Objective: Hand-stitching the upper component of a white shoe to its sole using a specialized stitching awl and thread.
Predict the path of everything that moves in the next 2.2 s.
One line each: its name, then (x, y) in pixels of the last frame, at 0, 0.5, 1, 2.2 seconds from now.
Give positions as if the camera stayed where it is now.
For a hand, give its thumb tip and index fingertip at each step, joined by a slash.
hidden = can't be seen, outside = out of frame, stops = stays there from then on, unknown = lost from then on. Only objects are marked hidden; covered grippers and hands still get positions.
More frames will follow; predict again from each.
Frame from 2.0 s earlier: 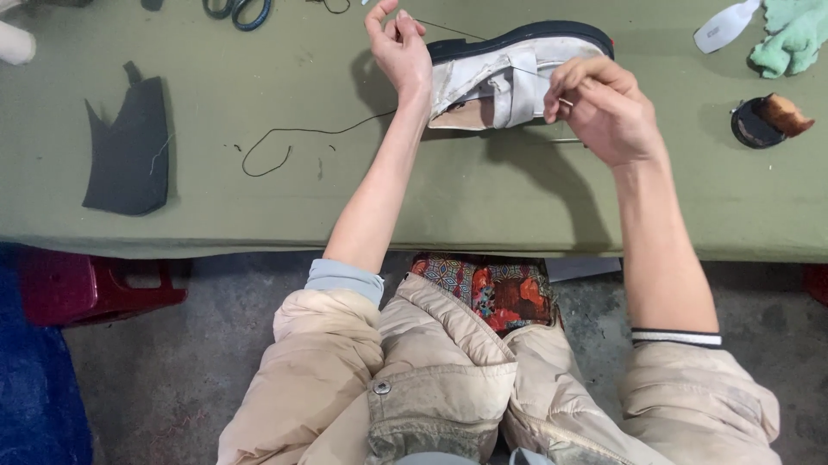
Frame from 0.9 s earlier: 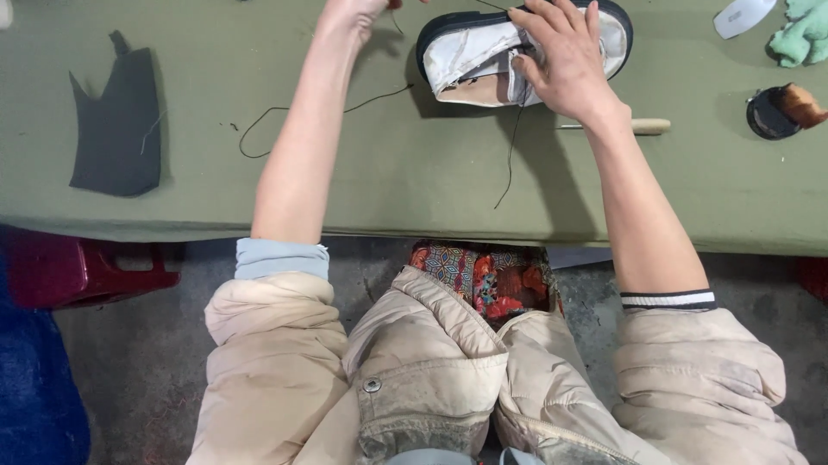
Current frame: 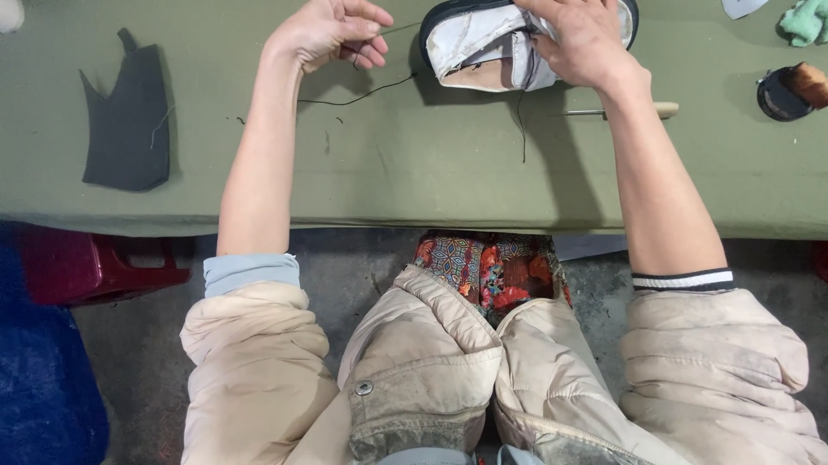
black stitching thread: (401, 27) (390, 34) (523, 128) outside
left hand: (378, 30)/(389, 27) (357, 46)/(367, 38) (386, 100)/(401, 83) outside
right hand: (543, 38)/(516, 4) (546, 41)/(517, 14) (542, 43)/(526, 14) (533, 20)/outside

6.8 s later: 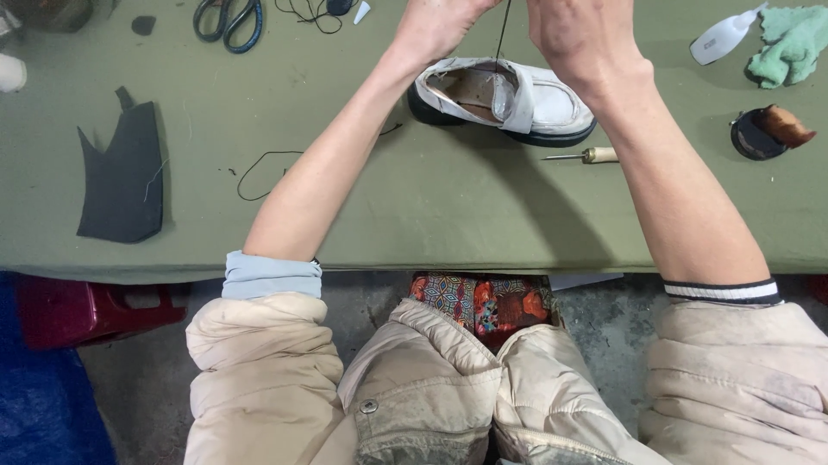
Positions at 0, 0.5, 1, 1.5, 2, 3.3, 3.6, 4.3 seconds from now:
white shoe with black sole: (505, 101) (505, 101) (505, 101) (500, 102) (490, 119) (495, 110) (495, 110) (506, 110)
stitching awl with wooden handle: (603, 155) (603, 155) (603, 155) (603, 155) (603, 155) (603, 155) (603, 155) (626, 176)
black stitching thread: hidden (504, 30) (487, 32) (490, 41) (464, 63) (391, 68) (376, 69) (376, 69)

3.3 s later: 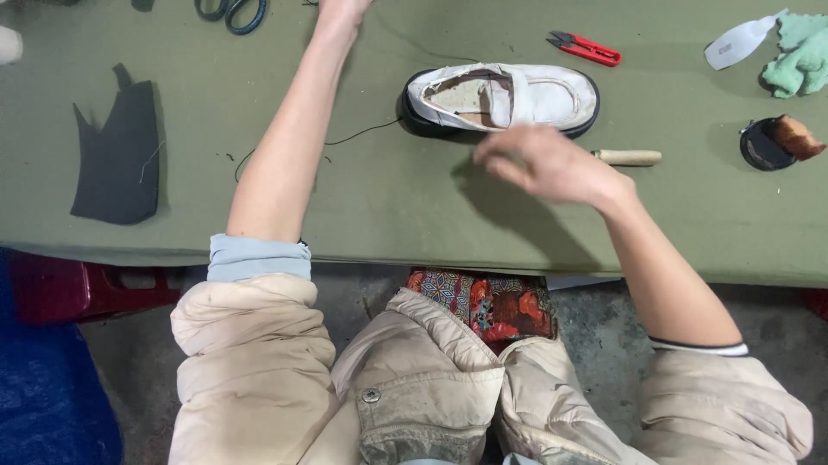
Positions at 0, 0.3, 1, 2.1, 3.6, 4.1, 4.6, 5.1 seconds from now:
stitching awl with wooden handle: (618, 158) (618, 158) (628, 181) (501, 122) (484, 103) (484, 101) (479, 90) (475, 84)
right hand: (491, 162)/(482, 165) (590, 139)/(583, 121) (616, 176)/(629, 184) (506, 127)/(514, 121) (518, 125)/(508, 109) (512, 124)/(505, 106) (492, 107)/(503, 92) (496, 114)/(495, 93)

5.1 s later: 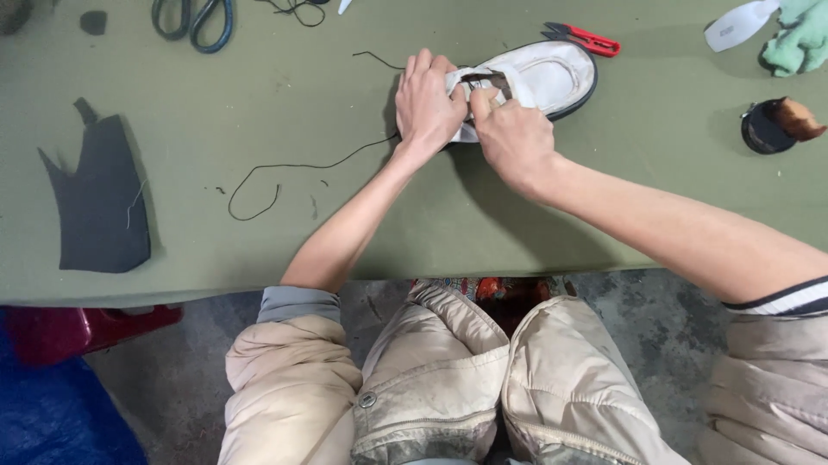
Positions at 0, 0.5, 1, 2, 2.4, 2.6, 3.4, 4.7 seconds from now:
white shoe with black sole: (508, 88) (506, 88) (513, 90) (522, 119) (525, 135) (520, 136) (540, 142) (515, 109)
stitching awl with wooden handle: (476, 90) (481, 92) (486, 94) (507, 151) (514, 173) (513, 175) (523, 180) (485, 114)
left hand: (454, 89)/(452, 82) (452, 90)/(452, 85) (449, 89)/(455, 82) (471, 137)/(477, 112) (497, 190)/(489, 153) (493, 185)/(485, 153) (495, 164)/(494, 137) (459, 102)/(459, 99)
right hand: (498, 116)/(495, 95) (506, 107)/(502, 93) (498, 101)/(502, 97) (505, 162)/(514, 140) (511, 186)/(522, 166) (511, 186)/(522, 166) (517, 191)/(529, 172) (505, 131)/(509, 123)

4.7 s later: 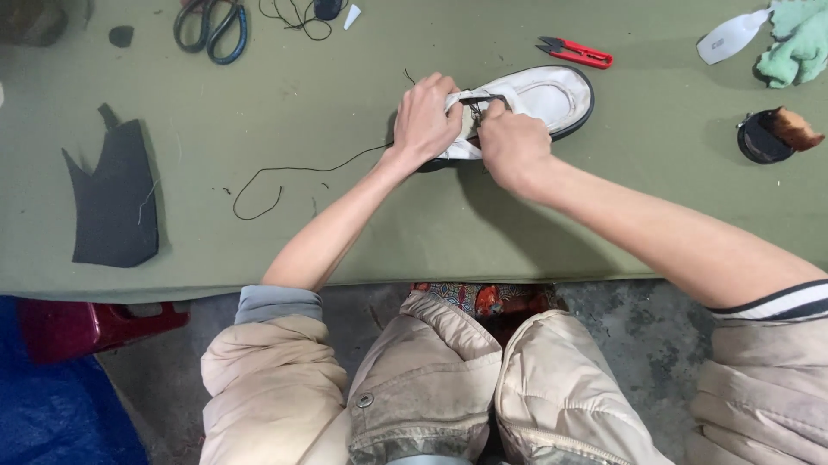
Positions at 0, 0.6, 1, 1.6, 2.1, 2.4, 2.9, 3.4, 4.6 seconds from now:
white shoe with black sole: (505, 110) (502, 110) (501, 110) (501, 112) (498, 111) (496, 112) (508, 133) (510, 155) (519, 147)
stitching awl with wooden handle: (477, 116) (476, 120) (472, 115) (471, 114) (478, 131) (482, 141) (490, 159) (498, 187) (511, 182)
left hand: (450, 103)/(451, 101) (451, 106)/(451, 102) (451, 107)/(451, 103) (450, 108)/(450, 104) (449, 109)/(447, 105) (450, 109)/(446, 109) (470, 155)/(465, 134) (476, 194)/(474, 172) (485, 192)/(490, 163)
right hand: (497, 132)/(502, 126) (496, 129)/(498, 126) (476, 110)/(491, 137) (488, 122)/(487, 137) (473, 111)/(485, 132) (486, 142)/(484, 122) (482, 168)/(501, 155) (491, 195)/(509, 175) (503, 186)/(516, 171)

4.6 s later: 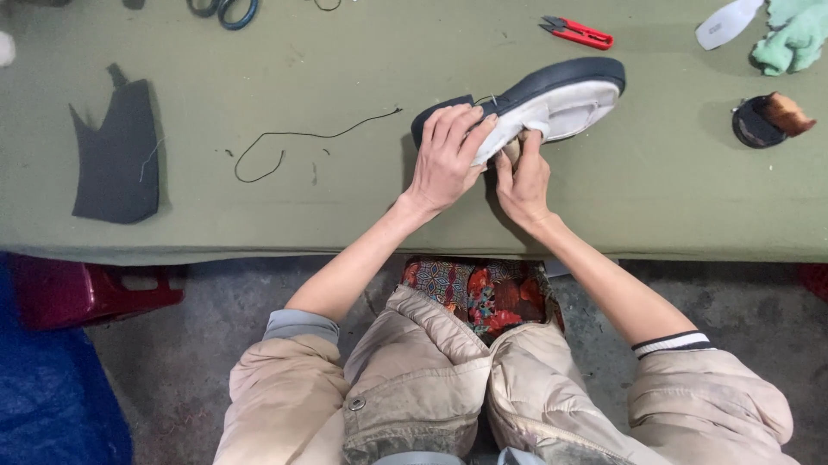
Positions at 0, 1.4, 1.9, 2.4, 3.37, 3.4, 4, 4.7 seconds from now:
white shoe with black sole: (521, 110) (518, 117) (518, 117) (519, 116) (522, 108) (521, 108) (522, 97) (522, 83)
stitching awl with wooden handle: (512, 149) (508, 153) (509, 152) (509, 151) (510, 144) (510, 142) (507, 130) (511, 109)
black stitching thread: (483, 99) (493, 90) (481, 103) (479, 86) (479, 94) (478, 94) (476, 82) (493, 163)
left hand: (487, 154)/(493, 119) (479, 86)/(484, 89) (466, 100)/(474, 108) (485, 87)/(484, 96) (449, 91)/(476, 98) (450, 90)/(477, 96) (489, 126)/(471, 82) (458, 106)/(477, 61)
right hand: (504, 152)/(518, 137) (502, 156)/(515, 149) (502, 156)/(515, 151) (502, 154)/(516, 150) (499, 148)/(518, 152) (498, 146)/(514, 149) (494, 132)/(500, 130) (503, 108)/(511, 127)

